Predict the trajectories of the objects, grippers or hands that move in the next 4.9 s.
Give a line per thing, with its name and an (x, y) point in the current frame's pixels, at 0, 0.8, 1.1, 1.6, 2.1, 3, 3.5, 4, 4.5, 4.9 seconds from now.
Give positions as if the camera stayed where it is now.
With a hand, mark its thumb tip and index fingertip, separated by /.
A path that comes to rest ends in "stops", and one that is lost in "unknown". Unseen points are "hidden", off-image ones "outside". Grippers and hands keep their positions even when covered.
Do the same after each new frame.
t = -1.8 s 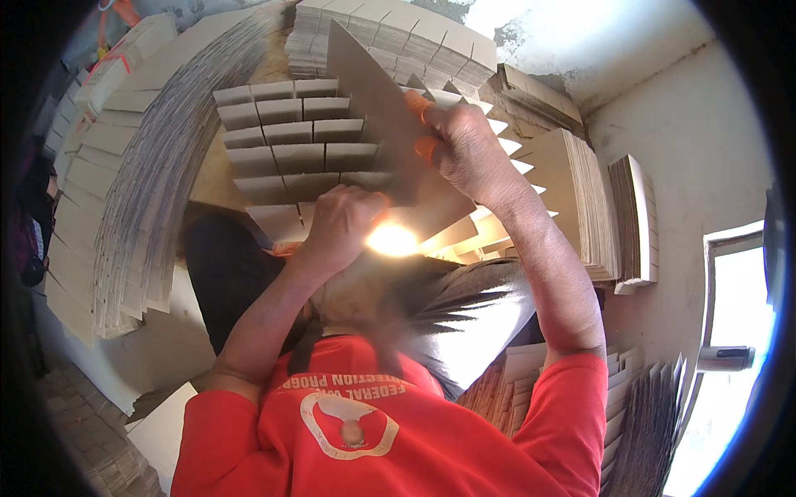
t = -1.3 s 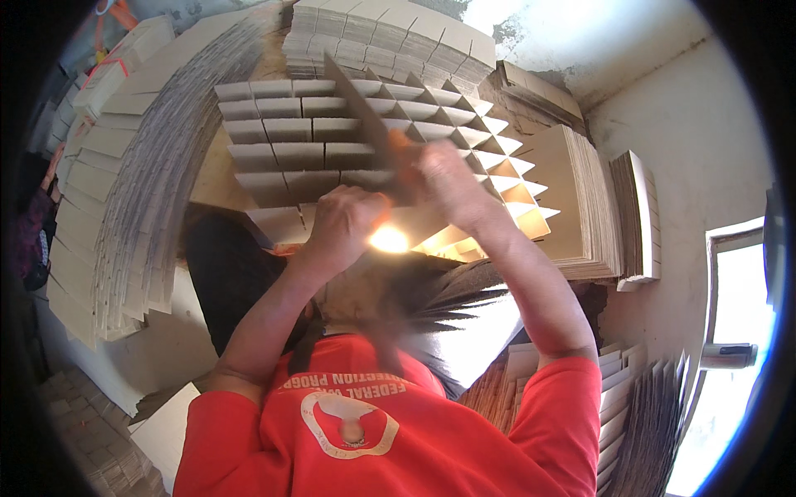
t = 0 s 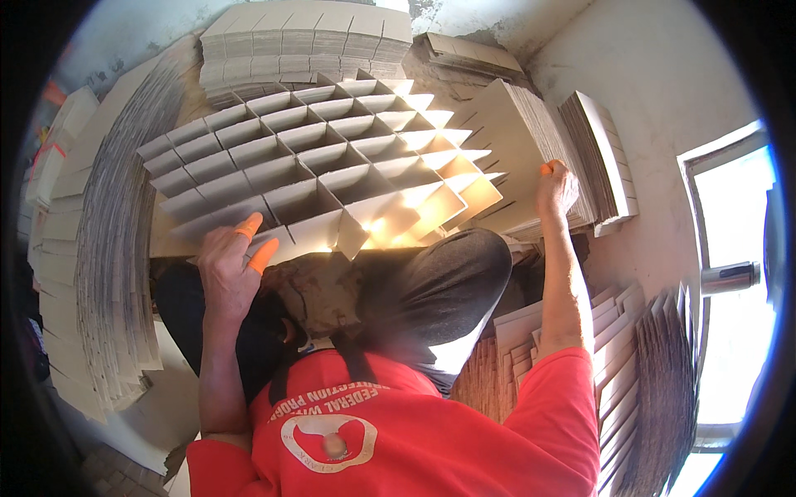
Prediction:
cardboard partition grid: (326, 164) (323, 165) (317, 168) (247, 177) (246, 179) (248, 181) (244, 178) (246, 177) (281, 171) (298, 171)
short slotted cardboard sheet: (504, 149) (515, 146) (585, 65) (288, 131) (276, 133) (271, 148) (258, 146) (268, 150) (244, 154) (257, 188)
left hand: (269, 245)/(257, 217) (267, 243)/(254, 218) (253, 246)/(238, 219) (255, 245)/(249, 234) (254, 247)/(249, 239) (258, 241)/(251, 230) (260, 245)/(254, 233) (263, 243)/(258, 233) (262, 238)/(258, 229) (261, 244)/(253, 222)
right hand: (543, 168)/(549, 166) (547, 159)/(554, 164) (607, 114)/(625, 102) (375, 91)/(360, 15) (329, 86)/(311, 25) (304, 114)/(285, 67) (303, 125)/(286, 98) (298, 136)/(287, 123) (280, 172)/(268, 164) (391, 131)/(382, 112)

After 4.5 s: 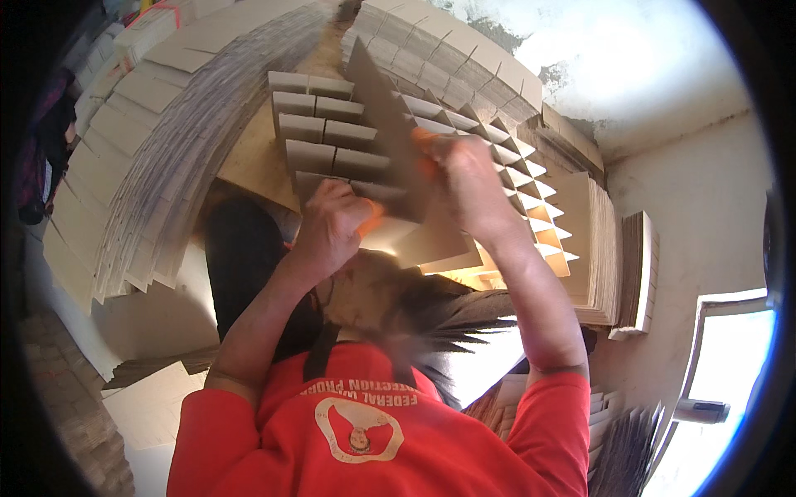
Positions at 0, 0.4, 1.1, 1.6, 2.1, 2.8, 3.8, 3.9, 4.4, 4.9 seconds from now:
cardboard partition grid: (404, 168) (424, 177) (448, 188) (448, 188) (335, 159) (327, 154) stops
short slotted cardboard sheet: (392, 137) (385, 173) (391, 177) hidden hidden hidden hidden hidden hidden hidden
short slotted cardboard sheet: (572, 230) (572, 230) (593, 228) (508, 142) (411, 142) (395, 133) (399, 137) (399, 137) (385, 136) (378, 130)
left hand: (369, 219)/(372, 209) (370, 224)/(377, 202) (320, 210)/(323, 173) (328, 223)/(327, 195) (331, 221)/(331, 208) (336, 219)/(335, 206) (339, 220)/(340, 207) (340, 221)/(341, 207) (341, 219)/(343, 208) (344, 218)/(347, 204)
right hand: (425, 173)/(418, 160) (514, 185)/(515, 167) (607, 263)/(617, 263) (579, 189)/(603, 145) (494, 165)/(504, 116) (467, 165)/(478, 108) (469, 191)/(492, 135) (468, 191)/(491, 136) (454, 196)/(473, 140) (446, 189)/(460, 134)

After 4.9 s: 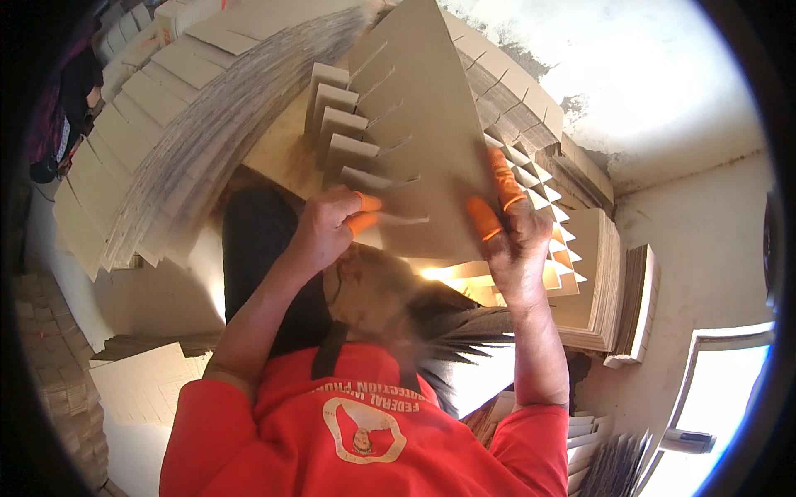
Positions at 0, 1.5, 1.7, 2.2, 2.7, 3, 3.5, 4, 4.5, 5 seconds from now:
cardboard partition grid: (361, 155) (363, 161) (362, 164) (439, 172) (429, 168) (481, 195) (474, 237) (462, 225) (447, 218) (445, 182)
short slotted cardboard sheet: (420, 139) (420, 126) (412, 129) (397, 135) (375, 159) hidden hidden hidden hidden hidden
left hand: (368, 219)/(373, 206) (319, 79)/(316, 74) (317, 83)/(316, 75) (322, 78)/(322, 69) (315, 80)/(316, 60) (356, 210)/(364, 142) (387, 199)/(431, 134) (389, 183)/(433, 146) (399, 185)/(423, 169) (407, 215)/(443, 191)
right hand: (475, 202)/(494, 153) (489, 200)/(503, 148) (482, 200)/(493, 147) (442, 189)/(438, 138) (405, 215)/(397, 188) (400, 196)/(399, 180) (452, 220)/(464, 220) (451, 230)/(471, 220) (455, 241)/(470, 229) (512, 260)/(531, 222)

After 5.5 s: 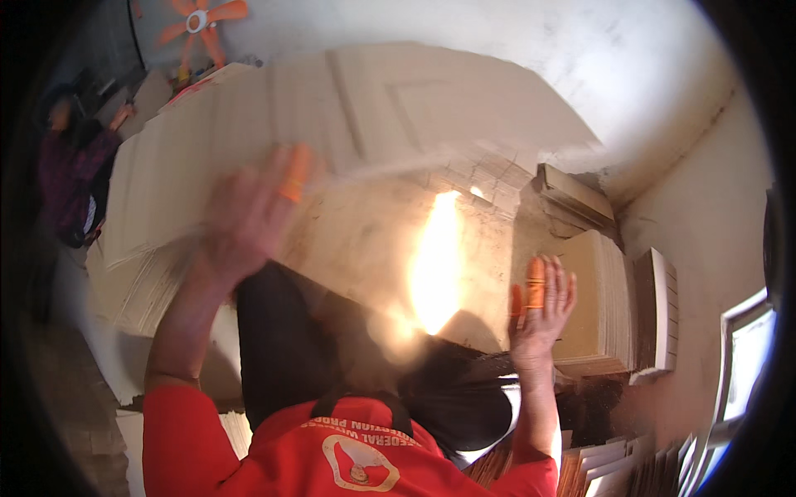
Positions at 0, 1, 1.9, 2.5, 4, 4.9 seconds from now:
cardboard partition grid: (336, 124) (216, 142) (218, 141) (218, 141) hidden hidden
short slotted cardboard sheet: (578, 298) (572, 294) (471, 193) (583, 199) (574, 201) (575, 197)
long slotted cardboard strip: (454, 117) (454, 117) (454, 117) (454, 117) (426, 139) (410, 180)
left hand: (271, 193)/(290, 158) (185, 184)/(191, 166) (397, 183)/(405, 178) (485, 161)/(482, 145) (486, 165)/(491, 163) (480, 208)/(482, 203)
right hand: (520, 284)/(536, 260) (595, 322)/(606, 317) (511, 234)/(512, 232) (567, 232)/(566, 247) (570, 229)/(573, 234) (566, 229)/(566, 229)

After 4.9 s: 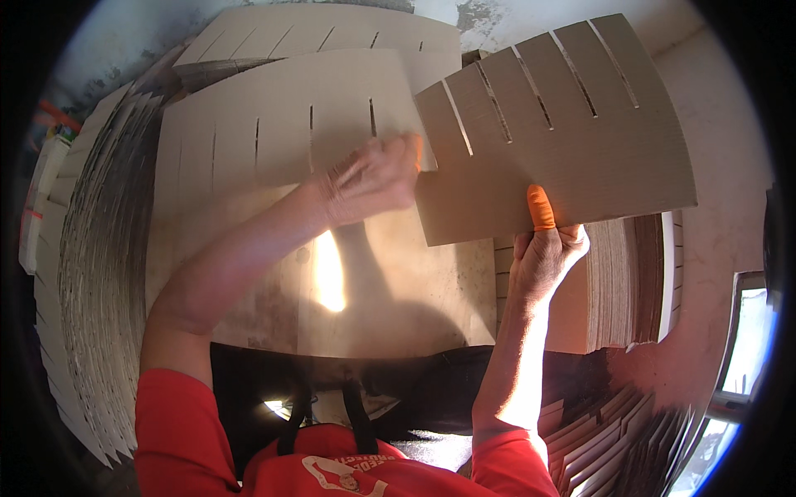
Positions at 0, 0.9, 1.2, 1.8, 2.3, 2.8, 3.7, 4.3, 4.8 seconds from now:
short slotted cardboard sheet: (553, 137) (522, 140) (523, 139) (534, 137) (534, 135) (524, 129) stops
long slotted cardboard strip: (286, 137) (335, 222) (335, 221) (343, 215) (337, 230) hidden hidden hidden hidden
long slotted cardboard strip: (323, 34) (323, 37) (324, 37) (290, 85) (297, 108) (322, 236) (342, 215) stops
long slotted cardboard strip: hidden hidden hidden hidden (328, 38) (328, 38) (319, 39) (305, 69) (292, 98)
left hand: (380, 168)/(382, 160) (370, 70)/(375, 63) (372, 63)/(378, 56) (362, 94)/(372, 82) (380, 139)/(394, 119) (440, 197)/(429, 141) (369, 64)/(384, 51) (366, 96)/(388, 77) (361, 104)/(380, 82)
right hand: (538, 192)/(539, 195) (500, 193)/(495, 196) (499, 196)/(495, 198) (507, 194)/(504, 199) (502, 194)/(500, 196) (489, 194)/(487, 202) (483, 193)/(481, 200) stops

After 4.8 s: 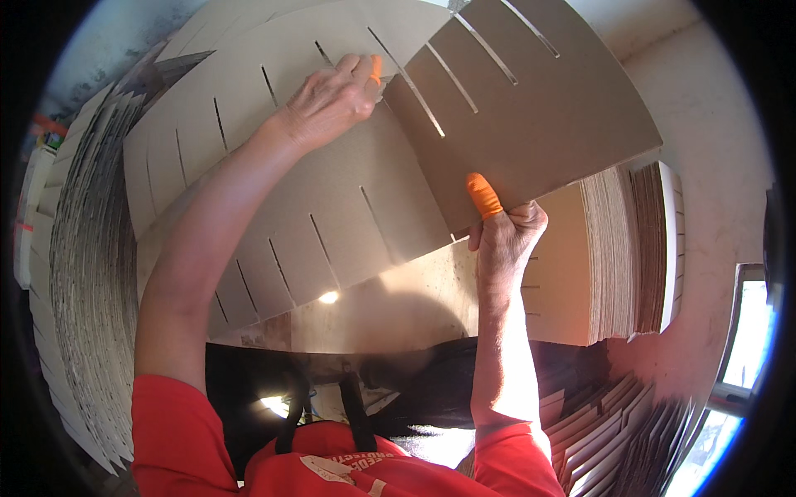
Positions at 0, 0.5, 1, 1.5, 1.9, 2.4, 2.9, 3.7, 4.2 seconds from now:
short slotted cardboard sheet: (520, 112) (522, 111) (505, 137) (482, 123) (489, 127) (491, 123) (492, 122) (500, 133) (499, 127)
long slotted cardboard strip: (323, 214) (330, 242) hidden hidden hidden hidden hidden hidden hidden
long slotted cardboard strip: (267, 87) (292, 117) (297, 225) (323, 207) (337, 202) (334, 207) (330, 214) hidden hidden
long slotted cardboard strip: hidden (314, 24) (314, 24) (302, 26) (304, 32) (276, 82) (281, 90) (343, 215) (356, 189)
long slotted cardboard strip: hidden hidden hidden hidden hidden hidden (243, 21) (243, 21) (306, 29)
left hand: (345, 89)/(365, 66) (380, 145)/(395, 128) (400, 266)/(407, 253) (355, 56)/(353, 41) (360, 49)/(372, 39) (338, 76)/(342, 76) (354, 99)/(362, 87) (438, 148)/(413, 113) (357, 51)/(353, 48)
right hand: (476, 179)/(474, 188) (472, 179)/(470, 186) (492, 181)/(489, 196) (465, 181)/(463, 191) (472, 182)/(469, 189) (475, 182)/(472, 193) (472, 179)/(469, 188) (489, 180)/(488, 189) (489, 181)/(489, 191)

